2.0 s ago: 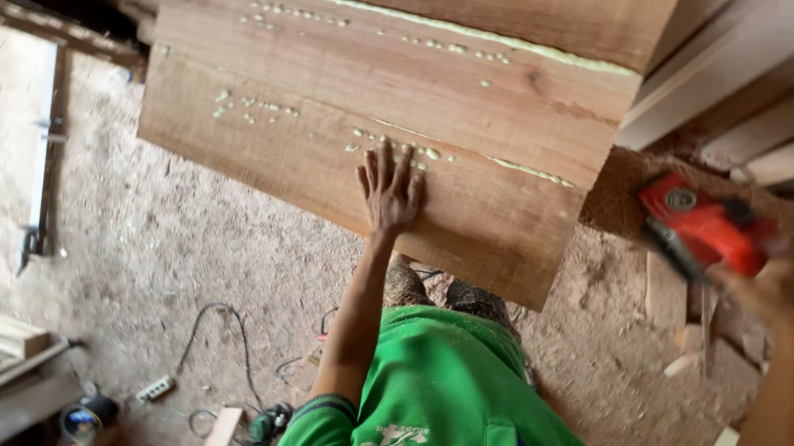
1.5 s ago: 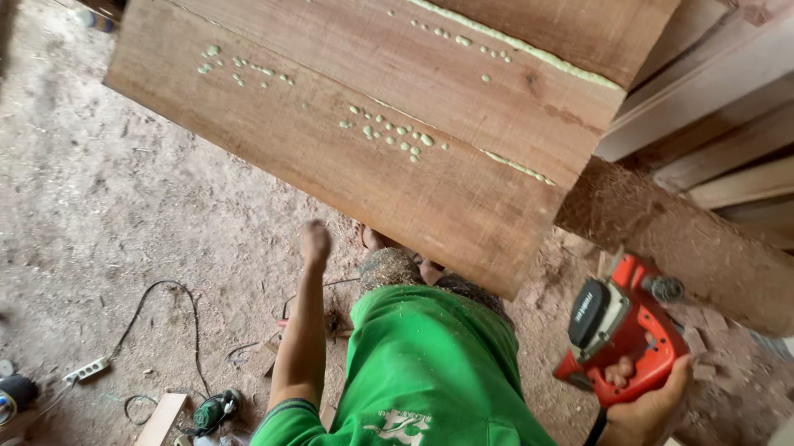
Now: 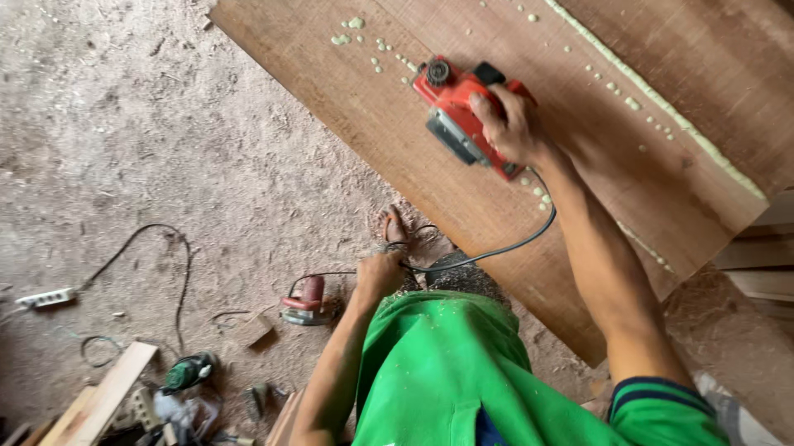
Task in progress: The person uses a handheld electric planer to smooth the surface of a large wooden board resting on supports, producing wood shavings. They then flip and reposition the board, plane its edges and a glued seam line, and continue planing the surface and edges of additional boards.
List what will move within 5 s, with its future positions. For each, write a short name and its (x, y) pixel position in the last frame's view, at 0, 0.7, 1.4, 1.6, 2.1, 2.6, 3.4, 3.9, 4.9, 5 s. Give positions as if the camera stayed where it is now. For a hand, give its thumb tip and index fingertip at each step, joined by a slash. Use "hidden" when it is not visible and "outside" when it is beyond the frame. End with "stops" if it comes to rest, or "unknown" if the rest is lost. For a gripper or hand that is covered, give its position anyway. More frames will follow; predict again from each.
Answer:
red electric planer: (471, 114) (512, 159) (374, 35) (452, 106) (391, 53) (421, 97) (322, 13) (590, 236) (603, 249) (639, 285)
left hand: (398, 266)/(401, 261) (434, 268)/(437, 260) (362, 169)/(379, 163) (424, 207)/(453, 192) (386, 216)/(410, 196) (391, 176)/(411, 156) (308, 141)/(312, 140) (368, 148)/(365, 150) (357, 144)/(375, 164) (357, 141)/(375, 168)
right hand: (478, 99)/(486, 113) (525, 161)/(530, 179) outside/(394, 30) (488, 99)/(487, 123) (399, 11)/(397, 41) (443, 81)/(431, 89) outside/(324, 0) (627, 257)/(617, 272) (626, 274)/(608, 266) (672, 317)/(650, 305)

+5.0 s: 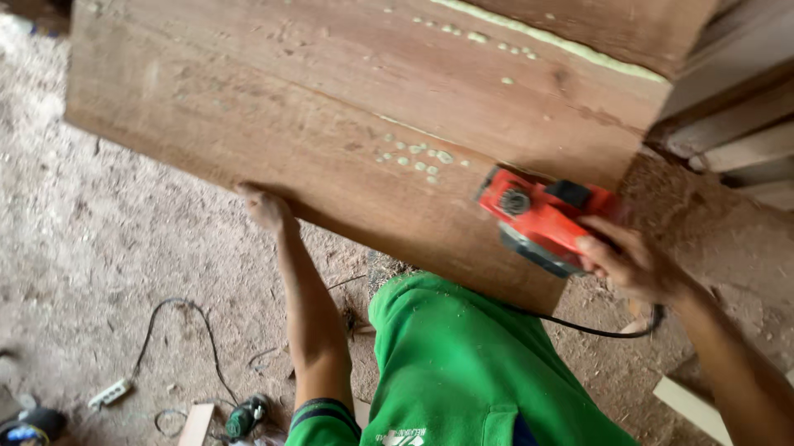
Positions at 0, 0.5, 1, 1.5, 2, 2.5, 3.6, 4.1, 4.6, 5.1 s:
red electric planer: (546, 219) (574, 191) (343, 93) (618, 217) (281, 80) outside outside outside outside outside
left hand: (231, 181)/(264, 197) (229, 179)/(255, 180) (233, 177)/(265, 190) (236, 181)/(270, 190) (247, 184)/(268, 190) (277, 202)/(302, 208) (150, 60)/(115, 57) (148, 47)/(111, 44) (142, 48)/(113, 44) (140, 47)/(109, 45)
right hand: (584, 243)/(567, 235) (609, 206)/(595, 203) (327, 101)/(320, 81) (659, 236)/(643, 240) (254, 70)/(287, 86) outside outside/(328, 2) outside outside outside

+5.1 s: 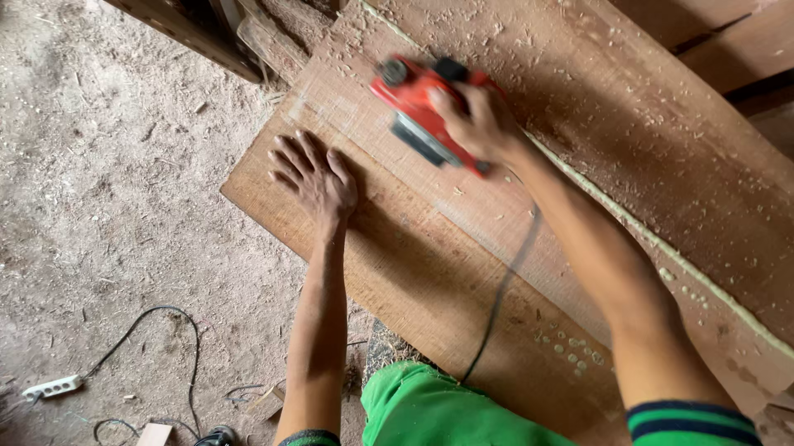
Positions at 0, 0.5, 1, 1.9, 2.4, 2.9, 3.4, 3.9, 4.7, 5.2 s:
red electric planer: (433, 113) (595, 236) (504, 158) (699, 351) outside (694, 257) (472, 87) (377, 15) outside (702, 268)
left hand: (330, 148)/(295, 131) (331, 150)/(298, 134) (343, 144)/(304, 130) (366, 186)/(329, 166) (436, 194)/(392, 174) (440, 203)/(397, 186) (451, 216)/(411, 199) (440, 226)/(410, 205) (421, 202)/(392, 183) (421, 204)/(394, 185)
right hand: (435, 99)/(435, 116) (633, 247)/(613, 259) (509, 148)/(507, 167) (746, 369)/(733, 393) outside (718, 259)/(704, 250) (463, 45)/(477, 56) outside outside (735, 274)/(725, 290)

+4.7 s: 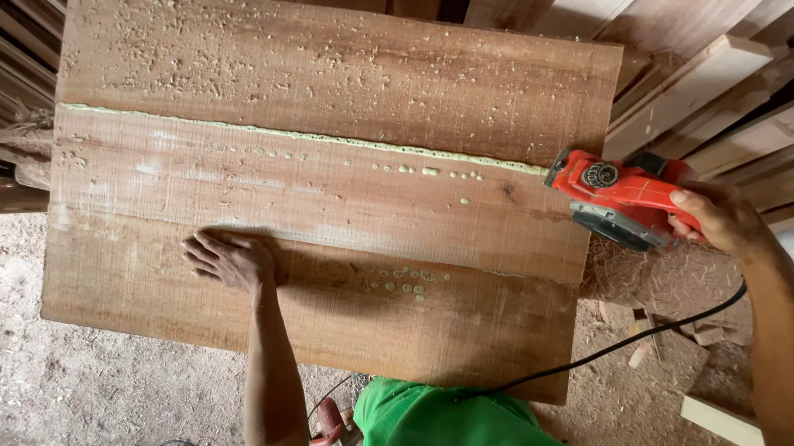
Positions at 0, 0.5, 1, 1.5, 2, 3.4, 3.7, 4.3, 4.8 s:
red electric planer: (624, 199) (443, 152) (154, 113) (110, 118) (541, 203) (270, 146) (330, 138) (403, 174) (466, 191)
left hand: (222, 233)/(191, 231) (224, 234)/(196, 232) (253, 236)/(210, 227) (247, 247)/(207, 236) (224, 208)/(183, 206) (84, 190)/(83, 201) (88, 193)/(79, 203) (82, 198)/(58, 202) (298, 217)/(273, 182)
right hand: (675, 195)/(666, 210) (459, 142)/(478, 159) (117, 96)/(164, 113) (68, 104)/(108, 116) (582, 195)/(581, 215) (270, 145)/(284, 164) (339, 135)/(345, 144) (411, 166)/(419, 176) (480, 173)/(480, 193)

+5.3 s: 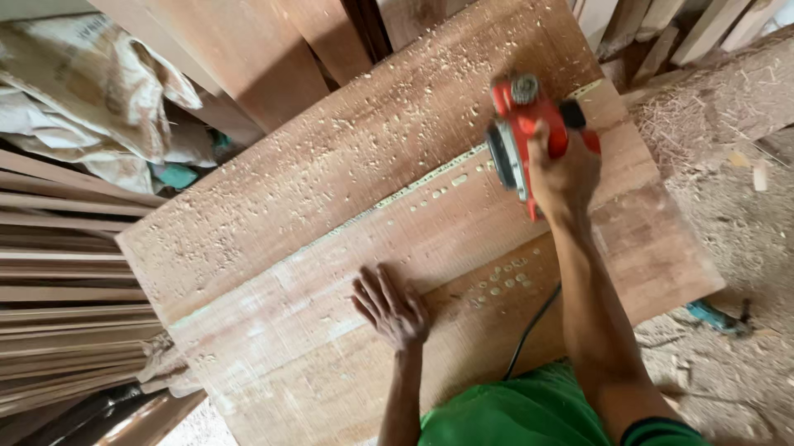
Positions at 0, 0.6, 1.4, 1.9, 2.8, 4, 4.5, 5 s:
red electric planer: (536, 140) (579, 98) (487, 178) (470, 203) (404, 224) (510, 179) (446, 198) (266, 245)
left hand: (407, 285)/(376, 267) (402, 288)/(374, 269) (399, 288)/(371, 269) (393, 291)/(366, 280) (317, 345)/(291, 337) (289, 367)/(262, 360) (287, 362)/(259, 357) (284, 359)/(252, 359)
right hand: (538, 123)/(542, 143) (592, 71)/(593, 91) (481, 167)/(489, 166) (473, 187)/(471, 194) (401, 213)/(401, 215) (531, 159)/(537, 178) (453, 180)/(456, 191) (235, 235)/(257, 235)

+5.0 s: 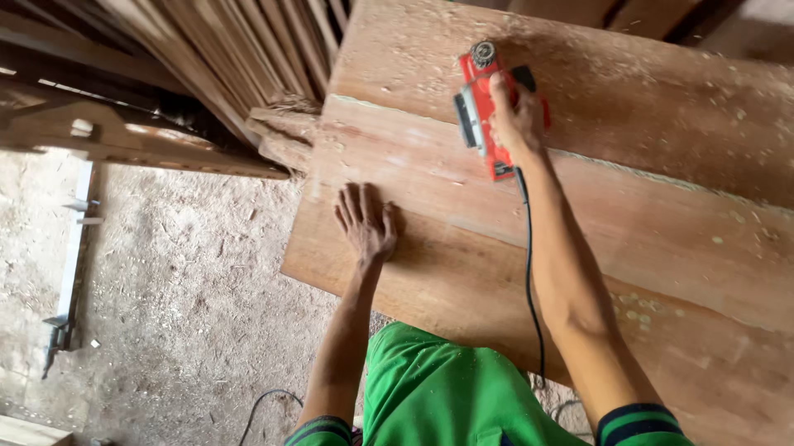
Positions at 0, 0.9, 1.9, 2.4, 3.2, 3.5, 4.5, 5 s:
red electric planer: (496, 111) (331, 100) (330, 413) (298, 289) (318, 191) (325, 165) outside (327, 98)
left hand: (385, 208)/(361, 185) (291, 198)/(312, 198) (262, 154)/(263, 169) (257, 247)/(260, 247) (322, 271)/(323, 264) (321, 274)/(324, 265) (309, 278)/(316, 268) (315, 267)/(337, 258)
right hand: (494, 79)/(493, 97) (324, 91)/(332, 96) (334, 432)/(321, 429) (289, 301)/(296, 303) (308, 190)/(327, 198) (315, 161)/(331, 172) outside (327, 91)/(331, 103)

